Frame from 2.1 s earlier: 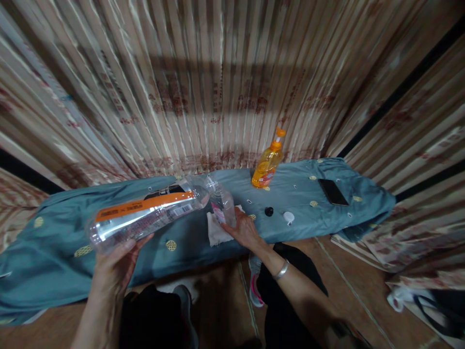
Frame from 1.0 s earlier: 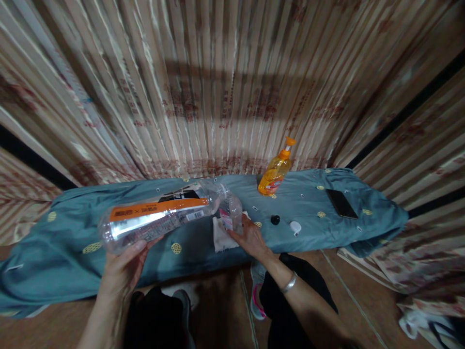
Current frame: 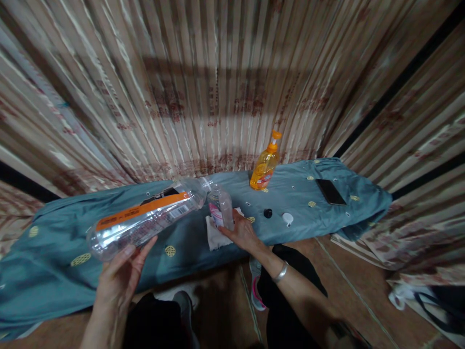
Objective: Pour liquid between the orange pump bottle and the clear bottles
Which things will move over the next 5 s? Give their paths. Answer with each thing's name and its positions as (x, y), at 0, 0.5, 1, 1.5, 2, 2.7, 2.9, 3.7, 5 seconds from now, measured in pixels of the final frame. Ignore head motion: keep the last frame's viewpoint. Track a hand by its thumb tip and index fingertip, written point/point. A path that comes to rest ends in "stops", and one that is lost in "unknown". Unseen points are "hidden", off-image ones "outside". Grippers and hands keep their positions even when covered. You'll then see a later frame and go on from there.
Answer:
left hand: (141, 240)/(128, 225) (141, 241)/(127, 226) (139, 241)/(127, 231) (140, 241)/(127, 230) (135, 244)/(123, 230) (134, 245)/(122, 231) (134, 244)/(123, 230) (137, 247)/(116, 222) (135, 249)/(103, 219)

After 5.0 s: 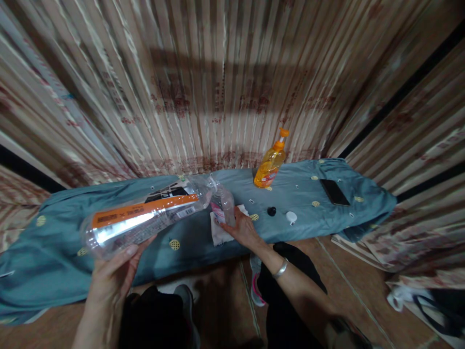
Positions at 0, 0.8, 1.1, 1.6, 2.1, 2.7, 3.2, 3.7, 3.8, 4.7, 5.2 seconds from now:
left hand: (144, 240)/(112, 210) (140, 239)/(113, 212) (144, 239)/(115, 211) (144, 237)/(117, 211) (144, 235)/(125, 214) (141, 236)/(128, 218) (144, 232)/(126, 216) (146, 233)/(132, 221) stops

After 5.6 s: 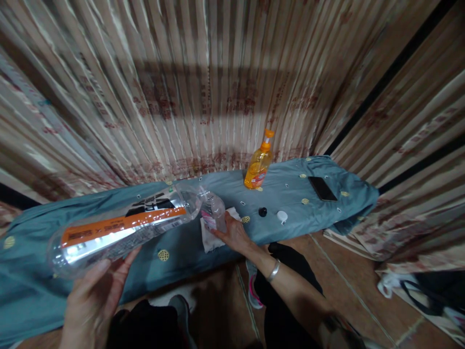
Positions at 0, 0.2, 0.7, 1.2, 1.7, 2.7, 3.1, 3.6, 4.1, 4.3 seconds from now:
left hand: (119, 246)/(108, 233) (119, 247)/(104, 231) (121, 248)/(110, 235) (123, 247)/(109, 234) (125, 248)/(111, 234) (125, 247)/(107, 233) (124, 246)/(107, 230) (123, 247)/(103, 229) (122, 247)/(97, 226) (125, 246)/(103, 226)

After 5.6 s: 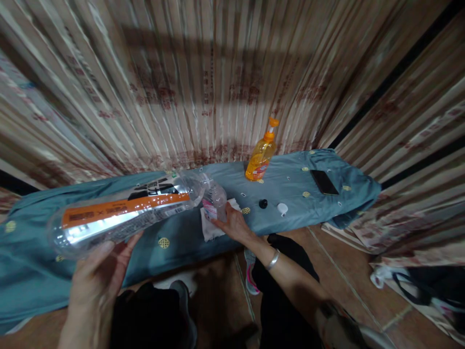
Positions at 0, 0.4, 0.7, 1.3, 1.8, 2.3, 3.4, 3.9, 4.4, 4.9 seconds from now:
large clear bottle with orange label: (129, 211) (129, 211) (129, 211) (127, 212) (127, 212) (129, 211) (131, 211) (132, 210) (139, 210) (144, 211)
left hand: (124, 231)/(99, 211) (123, 232)/(96, 210) (123, 232)/(95, 210) (121, 231)/(102, 213) (120, 232)/(111, 220) (122, 231)/(110, 217) (124, 231)/(95, 209) (125, 232)/(105, 212) (124, 234)/(119, 217) (126, 234)/(121, 220)

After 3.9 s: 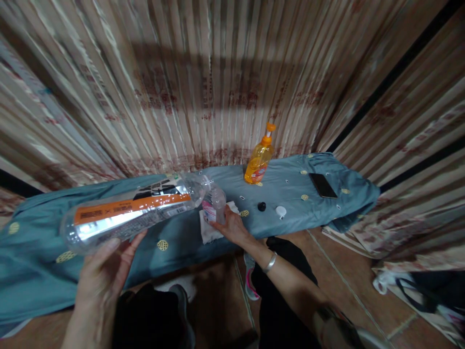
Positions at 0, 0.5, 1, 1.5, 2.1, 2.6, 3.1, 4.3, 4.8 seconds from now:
large clear bottle with orange label: (135, 211) (142, 211) (145, 213) (138, 212) (142, 214) (138, 214) (142, 214) (137, 217) (137, 218)
left hand: (128, 232)/(109, 213) (127, 234)/(122, 218) (128, 234)/(123, 221) (122, 235)/(115, 223) (123, 237)/(113, 225) (120, 235)/(116, 222) (126, 238)/(119, 219) (124, 240)/(94, 212) (122, 239)/(96, 212)

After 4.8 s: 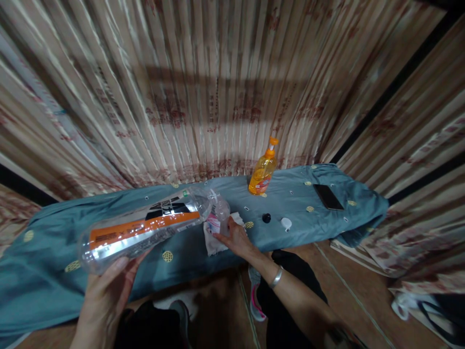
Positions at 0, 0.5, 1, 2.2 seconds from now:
left hand: (133, 248)/(110, 222) (133, 248)/(113, 222) (132, 247)/(116, 224) (131, 247)/(119, 226)

